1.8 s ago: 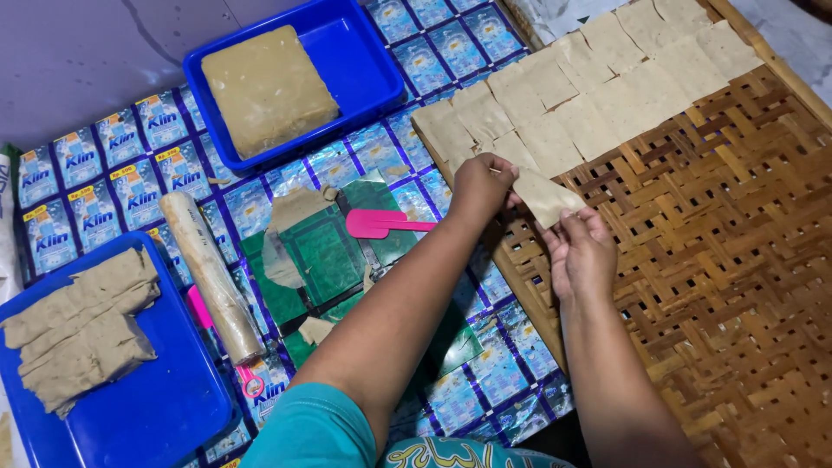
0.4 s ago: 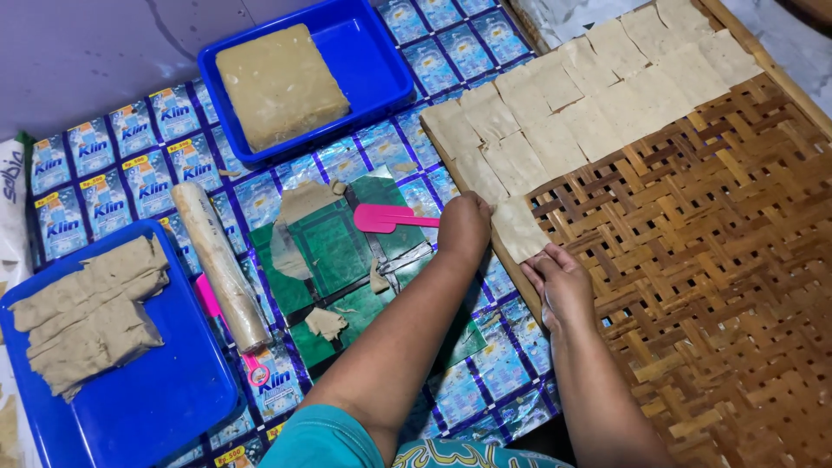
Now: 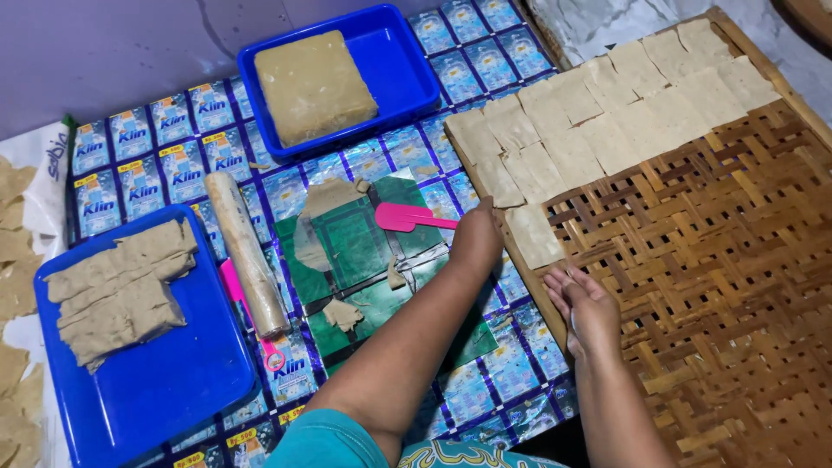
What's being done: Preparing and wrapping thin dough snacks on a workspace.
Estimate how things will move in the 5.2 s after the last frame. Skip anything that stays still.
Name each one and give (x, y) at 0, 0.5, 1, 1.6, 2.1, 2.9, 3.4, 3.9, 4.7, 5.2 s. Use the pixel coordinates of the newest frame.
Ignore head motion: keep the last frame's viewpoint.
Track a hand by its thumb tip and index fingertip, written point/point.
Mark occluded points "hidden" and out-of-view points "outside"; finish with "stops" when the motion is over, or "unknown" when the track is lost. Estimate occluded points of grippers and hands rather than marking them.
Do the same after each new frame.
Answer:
plastic-wrapped rolling pin: (246, 255) (246, 255) (246, 255) (246, 255) (246, 255) (227, 250) (308, 263) (321, 224) (329, 226) (322, 229)
irregular flattened dough piece: (326, 202) (326, 202) (326, 202) (311, 207) (308, 214) (291, 223) (217, 232) stops
left hand: (494, 220)/(494, 207) (433, 278)/(434, 254) (334, 343)/(320, 315) (272, 241)/(260, 210) (283, 222)/(268, 208) (236, 278)/(182, 249) (262, 324)/(245, 275) (266, 250)/(247, 226) (248, 208)/(247, 218) (227, 217)/(225, 204)
right hand: (568, 287)/(573, 270) (567, 297)/(570, 296) (430, 243)/(425, 225) (332, 210)/(322, 185) (330, 218)/(324, 207) (338, 218)/(330, 208) (293, 233)/(292, 220) (308, 192)/(332, 193) (316, 182)/(338, 191) (316, 190)/(310, 167)

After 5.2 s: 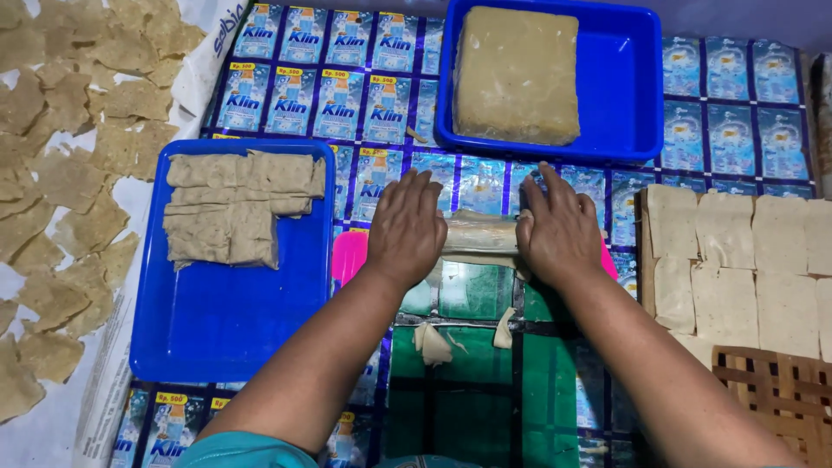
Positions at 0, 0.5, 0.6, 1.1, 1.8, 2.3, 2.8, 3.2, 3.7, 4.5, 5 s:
plastic-wrapped rolling pin: (481, 235) (477, 252) (481, 258) (474, 253) (472, 231) (483, 255) (476, 278) (474, 291) (481, 247) (476, 287) (484, 307)
left hand: (438, 212)/(438, 193) (437, 255)/(434, 222) (436, 267)/(433, 233) (442, 245)/(426, 212) (428, 207)/(431, 174) (437, 201)/(425, 166) (424, 260)/(420, 219) (428, 283)/(422, 244) (431, 181)/(420, 152) (432, 267)/(426, 228) (440, 326)/(436, 285)
right hand: (528, 216)/(529, 185) (514, 256)/(535, 215) (516, 271)/(535, 229) (501, 245)/(531, 212) (503, 208)/(518, 168) (520, 205)/(535, 173) (512, 258)/(530, 222) (511, 285)/(535, 245) (514, 187)/(532, 150) (513, 269)/(527, 230) (521, 321)/(545, 277)

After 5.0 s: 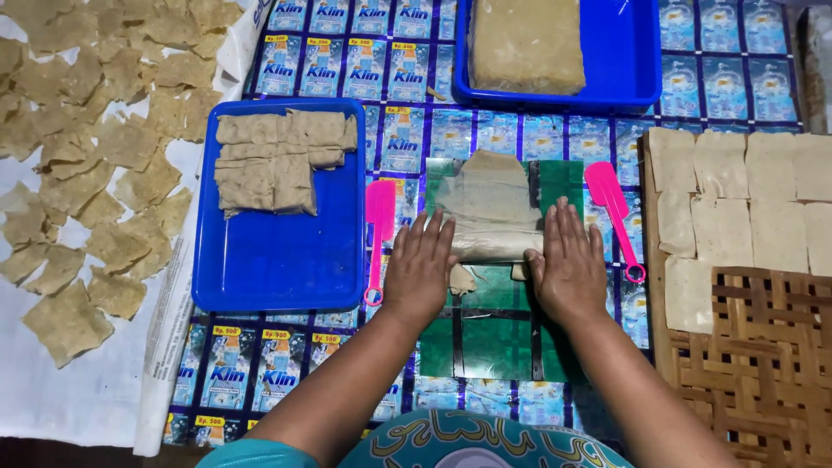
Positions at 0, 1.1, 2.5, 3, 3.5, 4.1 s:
pink plastic spatula: (615, 217) (530, 288) (535, 228) (509, 228) (470, 272) (466, 228)
plastic-wrapped rolling pin: (494, 244) (424, 192) (421, 179) (417, 180) (414, 183) (412, 172)
left hand: (454, 258)/(450, 219) (431, 254)/(420, 223) (429, 247)/(418, 218) (429, 250)/(435, 224) (427, 253)/(437, 232) (425, 245)/(434, 226)
right hand: (529, 251)/(550, 208) (533, 311)/(543, 313) (530, 246)/(541, 248) (506, 250)/(516, 252) (468, 298)/(479, 296) (463, 249)/(475, 250)

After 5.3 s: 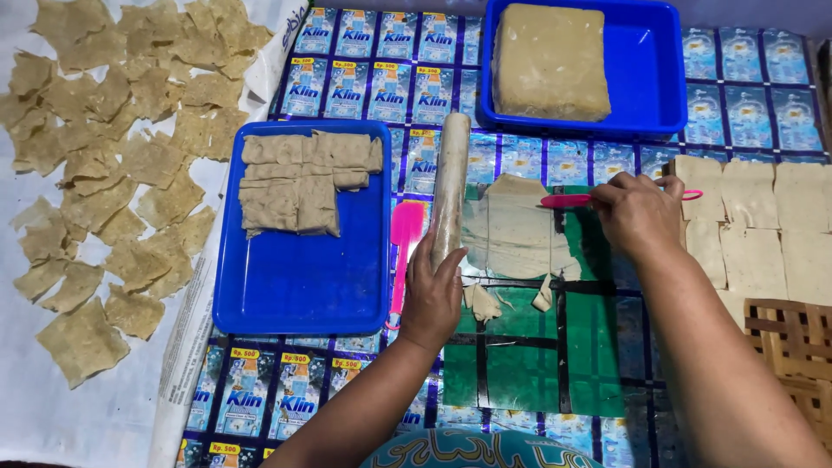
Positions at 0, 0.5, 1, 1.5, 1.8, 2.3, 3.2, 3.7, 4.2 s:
pink plastic spatula: (611, 199) (579, 192) (562, 195) (615, 236) (614, 241) (590, 239) (621, 268) (600, 309) (632, 257)
plastic-wrapped rolling pin: (449, 198) (447, 197) (449, 198) (453, 202) (454, 202) (452, 201) (451, 206) (452, 212) (455, 214)
small crumpled dough scrap: hidden hidden hidden hidden hidden hidden (565, 261) (564, 261) (584, 219)
right hand: (601, 204)/(596, 198) (564, 202)/(566, 201) (550, 210)/(549, 200) (604, 239)/(601, 232) (603, 247)/(600, 238) (580, 250)/(579, 246) (622, 277)/(609, 253) (599, 316)/(579, 290) (631, 266)/(639, 256)

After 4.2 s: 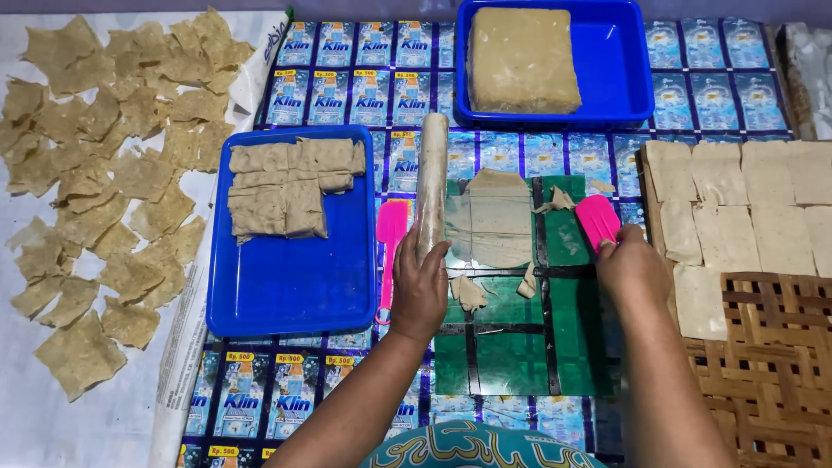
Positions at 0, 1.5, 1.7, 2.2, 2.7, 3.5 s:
pink plastic spatula: (607, 238) (577, 246) (577, 239) (590, 254) stops
irregular flattened dough piece: (499, 218) (500, 202) (499, 200) (499, 206) (533, 237) (624, 297)
left hand: (440, 260)/(450, 240) (534, 252)/(517, 227) (531, 236)/(516, 224) (493, 207)/(488, 200) (470, 190)/(475, 168) (536, 261)/(528, 248)
right hand: (608, 247)/(616, 238) (565, 245)/(557, 236) (567, 246)/(557, 230) (582, 269)/(571, 246) (534, 233)/(523, 221) (676, 290)/(649, 286)

